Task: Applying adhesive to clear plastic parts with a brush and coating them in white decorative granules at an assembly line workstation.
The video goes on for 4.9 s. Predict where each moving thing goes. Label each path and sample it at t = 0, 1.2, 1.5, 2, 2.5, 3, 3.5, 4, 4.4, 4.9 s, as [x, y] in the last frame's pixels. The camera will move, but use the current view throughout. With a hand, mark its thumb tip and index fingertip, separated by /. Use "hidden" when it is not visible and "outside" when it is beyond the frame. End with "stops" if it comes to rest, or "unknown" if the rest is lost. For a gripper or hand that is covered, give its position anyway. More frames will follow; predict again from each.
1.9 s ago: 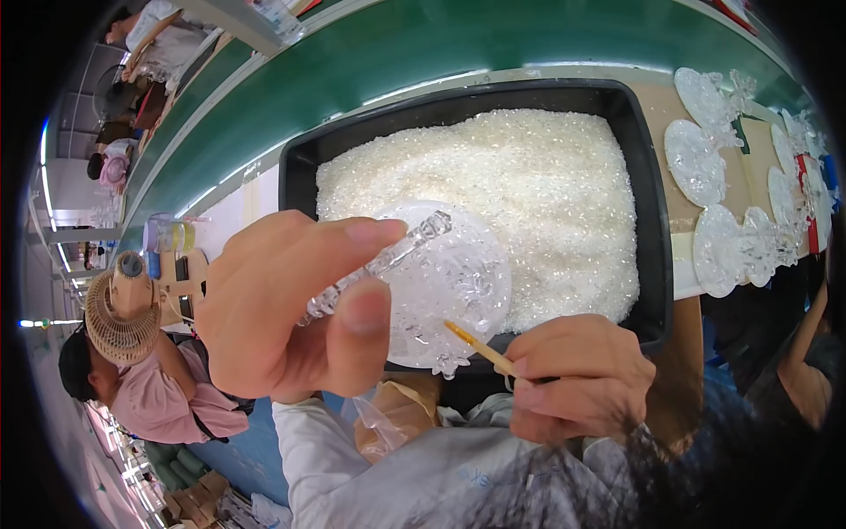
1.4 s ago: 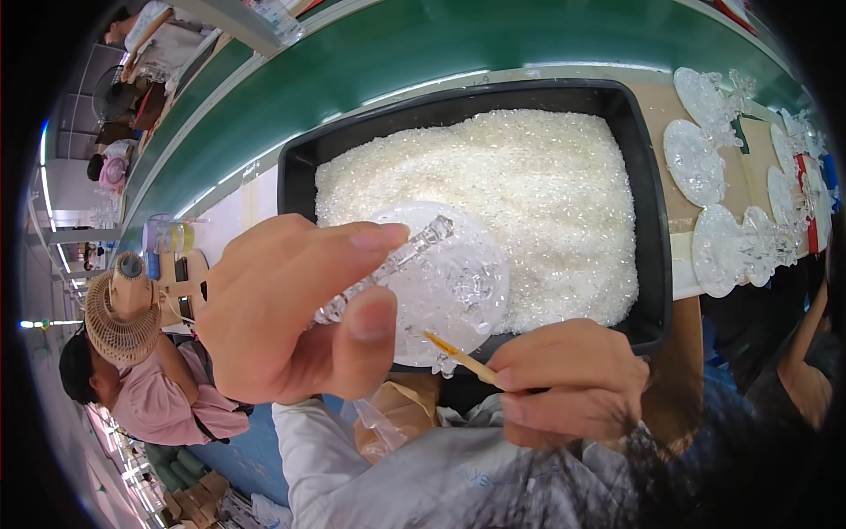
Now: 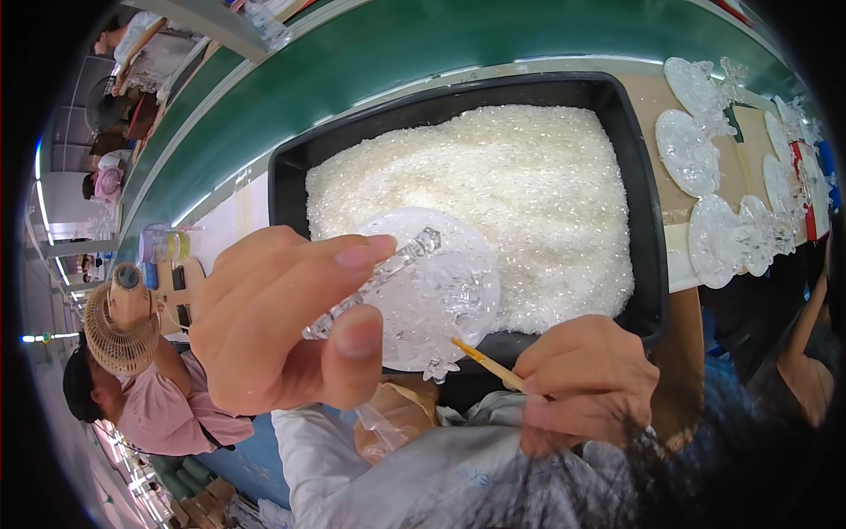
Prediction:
small wooden-handled brush: [510, 378] [511, 380] [514, 379] [539, 381] [554, 364] [566, 368] [563, 369] [561, 364] [580, 381] [559, 386]
clear plastic ornament with round base: [420, 286] [414, 283] [409, 282] [403, 280] [403, 277] [401, 278] [393, 284] [393, 289] [401, 304] [398, 306]
left hand: [361, 340]/[353, 232] [314, 298]/[299, 222] [288, 299]/[290, 224] [257, 290]/[271, 210] [224, 276]/[250, 211] [212, 276]/[236, 209] [186, 285]/[210, 220] [206, 337]/[223, 260] [221, 380]/[211, 297] [229, 427]/[200, 365]
right hand: [512, 409]/[541, 405] [517, 407]/[541, 415] [528, 406]/[549, 417] [558, 405]/[577, 416] [547, 397]/[583, 384] [557, 387]/[586, 382] [551, 384]/[588, 385] [545, 379]/[585, 382] [578, 409]/[623, 394] [559, 425]/[582, 414]

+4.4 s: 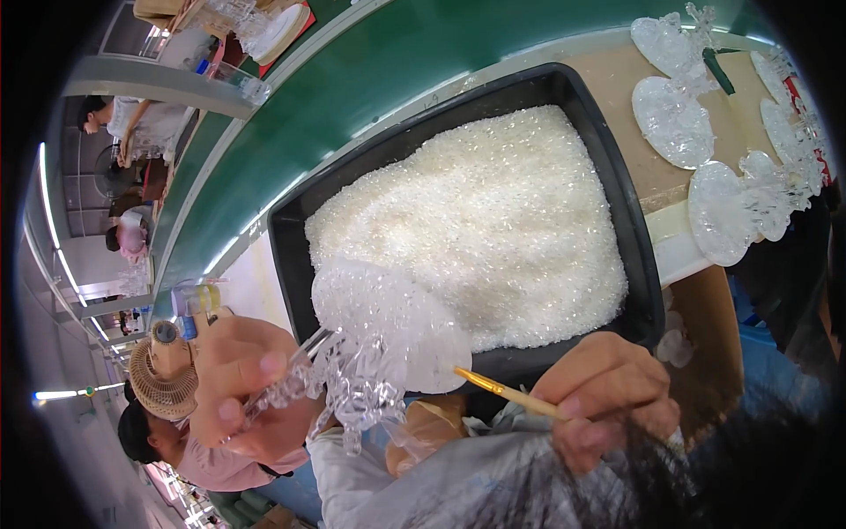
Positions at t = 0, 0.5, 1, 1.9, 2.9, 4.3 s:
small wooden-handled brush: [539, 406] [520, 410] [514, 407] [463, 383] [474, 386] [499, 393]
clear plastic ornament with round base: [370, 346] [368, 349] [369, 352] [184, 386] [239, 382] [254, 369]
left hand: [235, 419]/[218, 361] [242, 451]/[215, 410] [263, 435]/[235, 399] [301, 329]/[280, 286] [301, 326]/[286, 290] [282, 232]/[280, 226]
right hand: [542, 431]/[584, 419] [525, 446]/[538, 439] [520, 443]/[546, 424] [463, 402]/[469, 423] [477, 405]/[478, 414] [512, 411]/[518, 421]

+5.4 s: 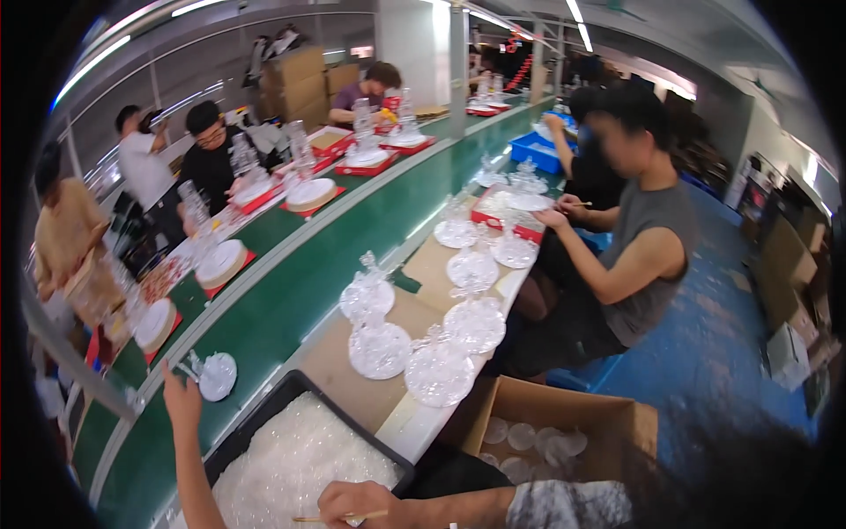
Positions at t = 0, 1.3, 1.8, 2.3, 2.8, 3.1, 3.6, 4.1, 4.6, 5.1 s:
small wooden-handled brush: [344, 517] [317, 462] [318, 452] [323, 448] hidden hidden hidden hidden [309, 460] hidden
clear plastic ornament with round base: [213, 374] [171, 410] stops
left hand: [188, 382]/[166, 358] outside/[386, 520] [382, 519]/[369, 517] [384, 517]/[368, 517] [381, 521]/[365, 521] [380, 523]/[363, 521] [381, 520]/[366, 519] [380, 518]/[364, 517] [379, 520]/[364, 517] outside
right hand: [324, 514]/[326, 504] [363, 517]/[344, 497] [357, 476]/[328, 466] [364, 475]/[333, 469] unknown

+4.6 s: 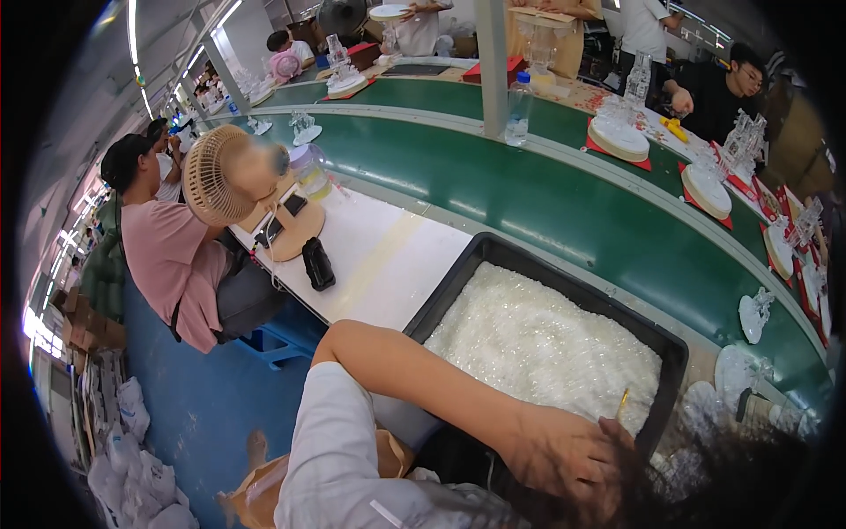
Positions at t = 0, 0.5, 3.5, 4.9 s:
left hand: [567, 494]/[570, 480] [552, 498]/[559, 489] [553, 503]/[565, 502] [558, 493]/[561, 481]

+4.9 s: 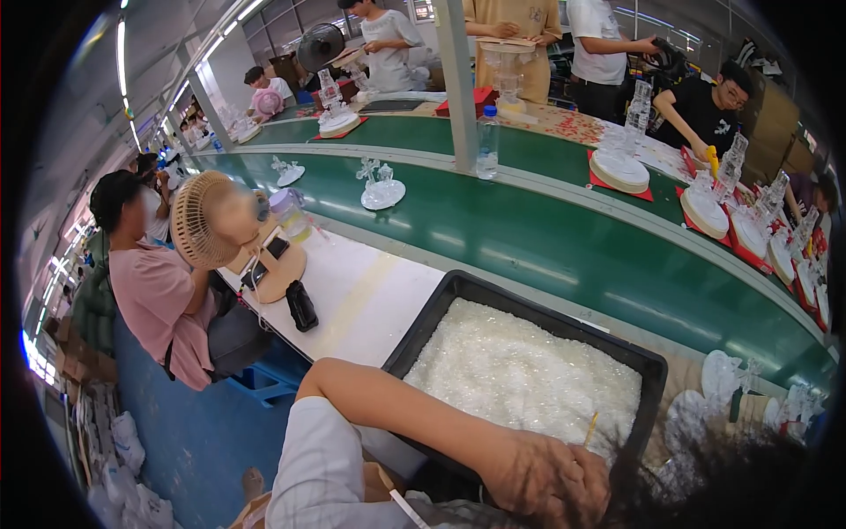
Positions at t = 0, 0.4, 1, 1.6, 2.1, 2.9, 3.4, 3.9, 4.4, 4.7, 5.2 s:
small wooden-handled brush: hidden hidden hidden [578, 441] [567, 455] hidden hidden hidden hidden [522, 483] [529, 478]
clear plastic ornament with round base: [381, 189] [381, 189] [381, 189] [433, 206] [484, 202] [476, 369] [482, 395] [476, 395] [477, 400] [475, 411] [492, 410]
left hand: [543, 513]/[545, 501] [547, 509]/[544, 497] [532, 231]/[543, 212] [427, 176]/[413, 168] [456, 146]/[455, 144] [464, 330]/[475, 312] [472, 357]/[488, 329] [434, 375]/[472, 370] [447, 405]/[455, 384] [449, 416]/[453, 395] [467, 420]/[466, 398]

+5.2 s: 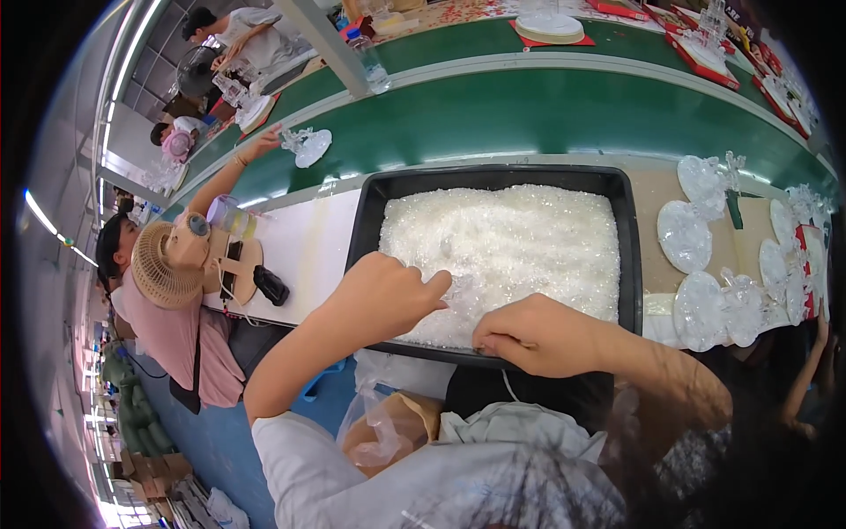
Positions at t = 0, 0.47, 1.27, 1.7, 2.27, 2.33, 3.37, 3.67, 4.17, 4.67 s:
small wooden-handled brush: [524, 345] [509, 335] [562, 331] [598, 310] hidden hidden [557, 280] [560, 277] [565, 271] hidden
clear plastic ornament with round base: [456, 288] [462, 285] [457, 289] [439, 254] [473, 234] [474, 231] [468, 211] [466, 221] [449, 226] [446, 221]
left hand: [438, 309]/[425, 287] [447, 292]/[451, 263] [443, 276]/[437, 253] [413, 228]/[387, 244] [421, 256]/[429, 266] [422, 261]/[428, 269] [427, 277]/[420, 265] [407, 247]/[420, 258] [380, 248]/[399, 264] [373, 242]/[392, 256]
right hand: [493, 344]/[485, 342] [484, 342]/[475, 334] [543, 318]/[533, 318] [602, 295]/[565, 280] [540, 262]/[518, 198] [548, 250]/[532, 182] [554, 236]/[547, 141] [516, 299]/[480, 189] [550, 248]/[547, 118] [504, 269]/[462, 171]

